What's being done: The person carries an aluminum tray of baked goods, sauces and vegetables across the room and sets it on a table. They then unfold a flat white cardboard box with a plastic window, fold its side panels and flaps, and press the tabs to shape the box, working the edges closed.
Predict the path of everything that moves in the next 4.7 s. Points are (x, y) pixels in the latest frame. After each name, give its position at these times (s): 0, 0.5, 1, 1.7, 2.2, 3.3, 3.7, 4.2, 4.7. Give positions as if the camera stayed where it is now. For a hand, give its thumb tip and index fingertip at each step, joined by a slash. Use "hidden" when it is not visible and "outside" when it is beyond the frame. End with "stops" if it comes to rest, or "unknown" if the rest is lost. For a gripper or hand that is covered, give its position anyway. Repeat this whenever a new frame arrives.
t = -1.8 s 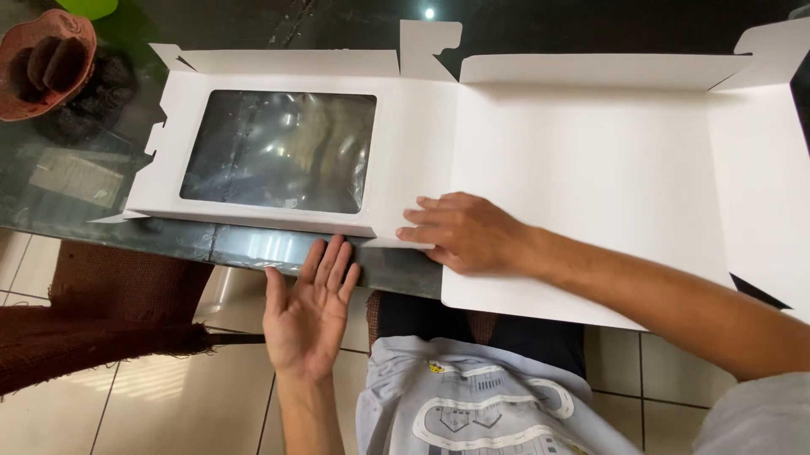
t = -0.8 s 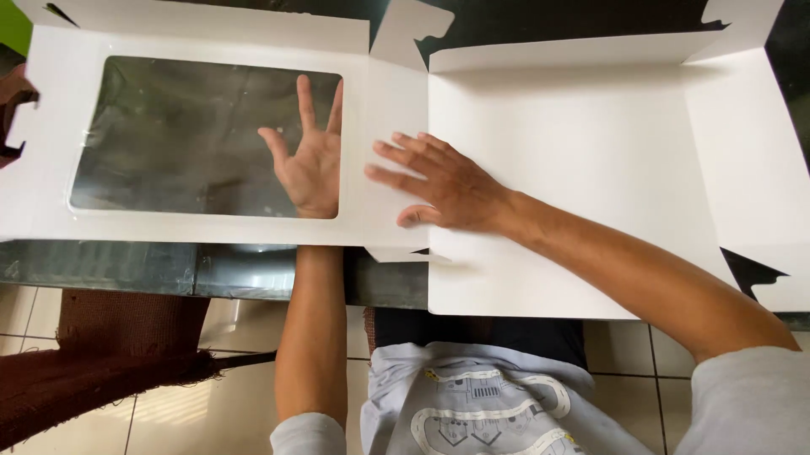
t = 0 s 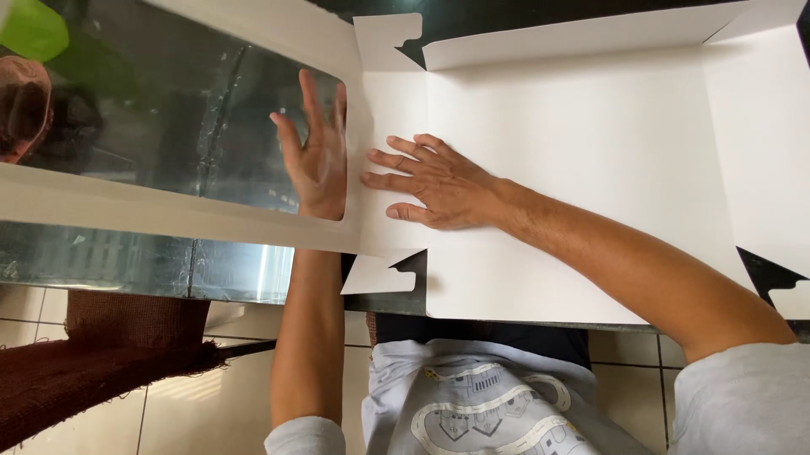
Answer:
white cardboard box with plastic window: (421, 158) (422, 161) (427, 160) (426, 157) (425, 152) (431, 152) (432, 152) (445, 156) (424, 163)
left hand: (273, 118)/(311, 68) (257, 116)/(296, 76) (270, 111)/(319, 71) (320, 97)/(339, 61) (330, 99)/(337, 69) (331, 95)/(347, 68) (79, 207)/(113, 109) (24, 260)/(107, 218) (57, 238)/(130, 200)
right hand: (389, 214)/(366, 179) (383, 189)/(371, 145) (391, 178)/(374, 147) (398, 171)/(386, 140) (389, 160)/(375, 114) (386, 123)/(380, 83) (386, 125)/(375, 88) (312, 144)/(310, 117) (206, 250)/(176, 243)

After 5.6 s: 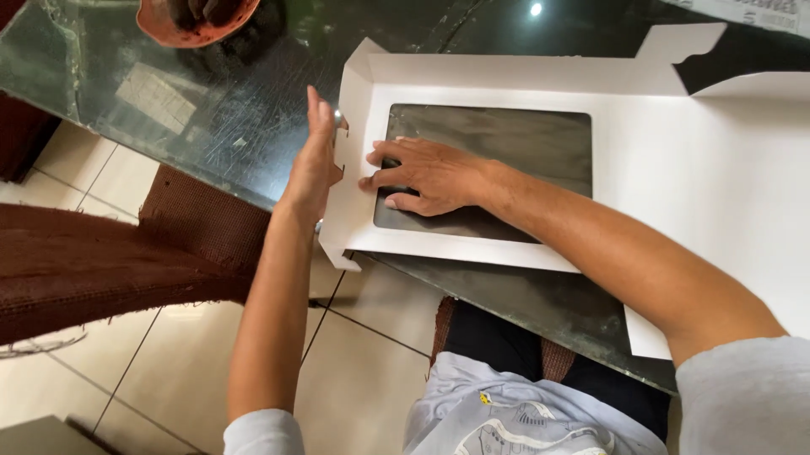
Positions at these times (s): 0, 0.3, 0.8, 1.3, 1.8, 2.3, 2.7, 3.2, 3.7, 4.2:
white cardboard box with plastic window: (690, 190) (691, 188) (722, 173) (736, 173) (740, 172) (765, 188) (744, 192) (765, 179) stops
left hand: (324, 110)/(327, 101) (368, 107)/(361, 87) (424, 185)/(415, 135) (648, 370)/(713, 267) (734, 286)/(691, 295) (435, 246)/(440, 228) (330, 249)/(345, 216) (396, 225)/(385, 217) (412, 225)/(408, 222) (407, 229)/(402, 233)
right hand: (387, 206)/(362, 191) (390, 204)/(368, 189) (635, 223)/(609, 184) (773, 394)/outside (795, 362)/outside (807, 367)/outside (587, 313)/(579, 262) (427, 230)/(429, 223) (435, 217)/(441, 224) (434, 221)/(439, 224)

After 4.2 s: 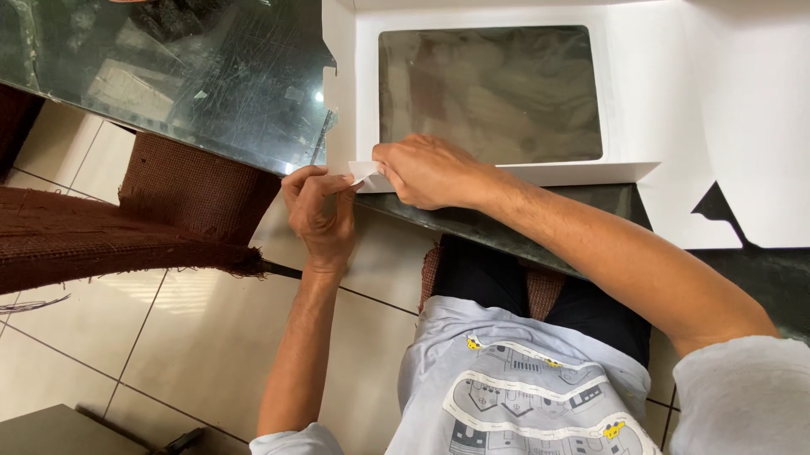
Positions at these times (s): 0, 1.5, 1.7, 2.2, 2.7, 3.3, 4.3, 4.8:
white cardboard box with plastic window: (690, 86) (701, 82) (704, 85) (706, 84) (706, 90) (701, 98) (724, 62) (726, 84)
left hand: (357, 180)/(350, 182) (374, 175)/(373, 173) (377, 175)/(383, 168) (375, 180)/(378, 177) (368, 179)/(359, 174) (368, 187)/(358, 179) (402, 191)/(394, 185) (350, 28)/(333, 5)
right hand: (384, 169)/(390, 174) (412, 164)/(408, 164) (416, 167)/(413, 167) (421, 167)/(417, 168) (422, 170)/(417, 170) (426, 182)/(418, 179) (509, 194)/(495, 155) (434, 29)/outside

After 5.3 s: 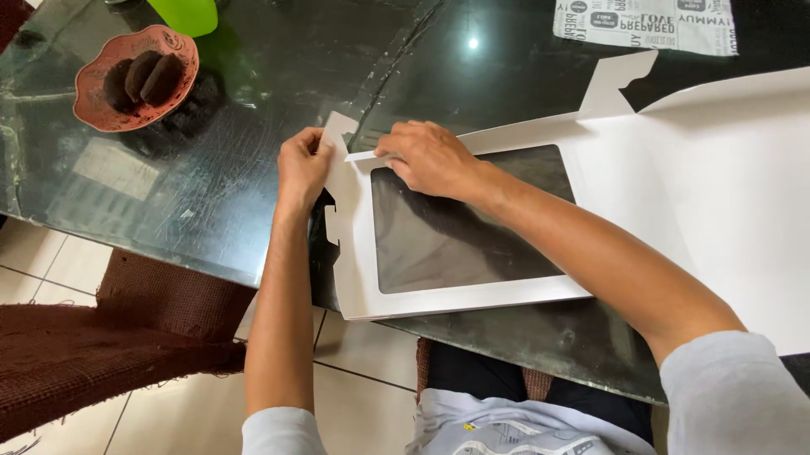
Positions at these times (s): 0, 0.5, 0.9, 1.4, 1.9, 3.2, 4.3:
white cardboard box with plastic window: (666, 192) (667, 194) (677, 201) (687, 202) (675, 202) (671, 210) (672, 211)
left hand: (330, 141)/(330, 137) (316, 123)/(318, 119) (348, 140)/(348, 133) (352, 141)/(355, 137) (362, 141)/(363, 147) (369, 142)/(365, 139) (377, 153)/(369, 150)

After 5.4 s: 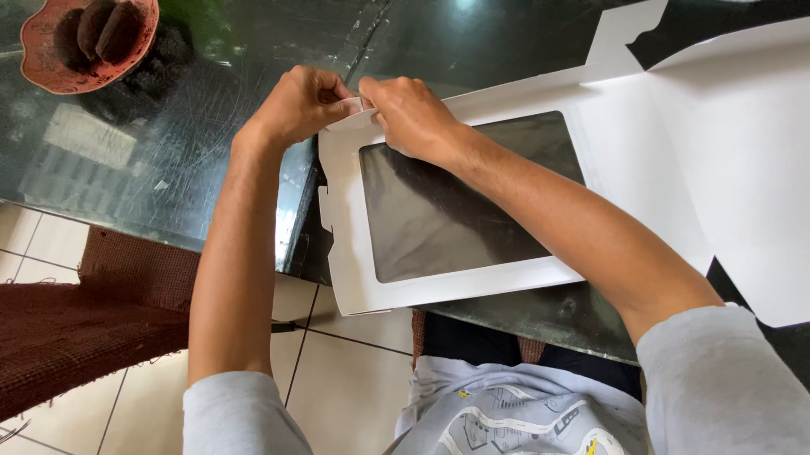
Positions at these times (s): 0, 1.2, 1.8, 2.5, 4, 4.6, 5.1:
left hand: (353, 110)/(348, 108) (350, 103)/(346, 103) (341, 101)/(333, 106) (346, 103)/(342, 103) (323, 137)/(318, 127) (336, 130)/(342, 119) (337, 121)/(344, 120)
right hand: (378, 117)/(375, 107) (377, 110)/(377, 103) (370, 110)/(376, 105) (371, 109)/(374, 104) (334, 123)/(339, 117) (376, 123)/(371, 117) (364, 124)/(375, 123)

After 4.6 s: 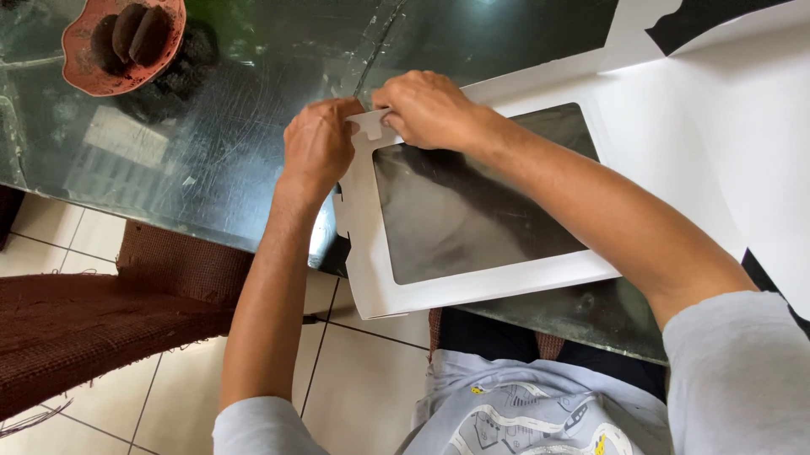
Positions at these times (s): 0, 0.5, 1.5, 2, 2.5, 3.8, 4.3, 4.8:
white cardboard box with plastic window: (701, 149) (705, 154) (716, 167) (679, 164) (650, 178) (705, 174) outside (697, 58)
left hand: (351, 126)/(357, 114) (352, 117)/(359, 115) (372, 116)/(374, 103) (331, 133)/(339, 110) (341, 122)/(337, 95) (649, 298)/(686, 270) (743, 284)/(765, 231) (732, 182)/(730, 140)
right hand: (391, 118)/(386, 111) (379, 119)/(390, 117) (519, 106)/(500, 82) (711, 136)/(710, 103) (707, 239)/(711, 182) outside outside unknown

